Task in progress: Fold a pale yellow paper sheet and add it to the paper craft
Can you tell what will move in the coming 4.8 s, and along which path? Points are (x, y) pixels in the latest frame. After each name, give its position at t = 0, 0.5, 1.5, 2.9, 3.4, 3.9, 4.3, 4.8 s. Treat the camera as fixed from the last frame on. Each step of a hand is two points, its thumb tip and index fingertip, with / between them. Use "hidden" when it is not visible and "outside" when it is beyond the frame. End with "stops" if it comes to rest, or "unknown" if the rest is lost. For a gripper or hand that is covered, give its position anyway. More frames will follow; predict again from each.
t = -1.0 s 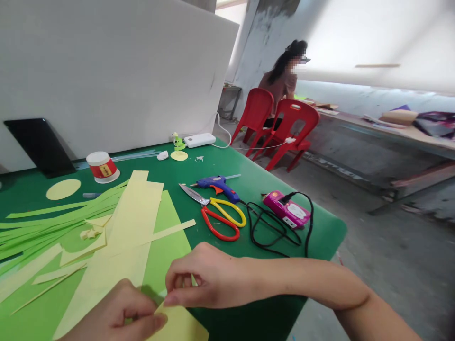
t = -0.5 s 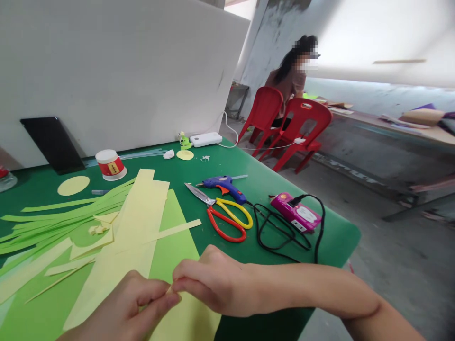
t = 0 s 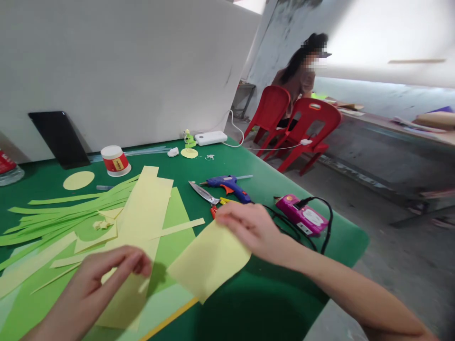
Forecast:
pale yellow paper sheet: (208, 260) (187, 279) (181, 270) (178, 260) (210, 215) (185, 258) (184, 261) (158, 281)
left hand: (146, 262)/(151, 282) (178, 259)/(163, 289) (177, 247)/(186, 256) (176, 242)/(184, 249) (152, 202)/(153, 208) (176, 248)/(178, 263) (167, 253)/(179, 266) (155, 260)/(144, 287)
right hand: (220, 213)/(219, 224) (190, 224)/(191, 234) (190, 252)/(187, 257) (182, 244)/(183, 244) (230, 187)/(230, 196) (193, 233)/(188, 241) (202, 229)/(193, 238) (197, 203)/(190, 207)

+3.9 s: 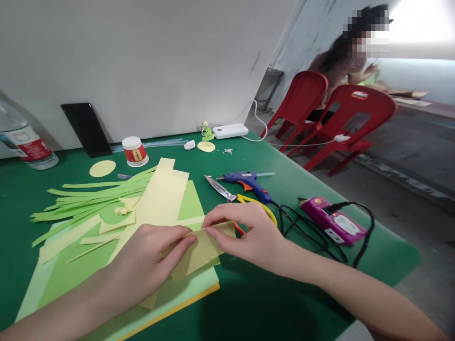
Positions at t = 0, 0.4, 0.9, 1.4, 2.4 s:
pale yellow paper sheet: (201, 250) (200, 254) (173, 268) (164, 250) (167, 255)
red and white paper cup: (135, 152) (135, 152) (135, 152) (135, 152) (150, 152)
left hand: (191, 239)/(192, 254) (183, 243)/(194, 257) (170, 249)/(159, 271) (133, 172)/(131, 167) (144, 155)/(139, 140)
right hand: (210, 227)/(204, 234) (219, 223)/(210, 231) (214, 196)/(206, 200) (186, 236)/(177, 229) (185, 230)/(185, 206)

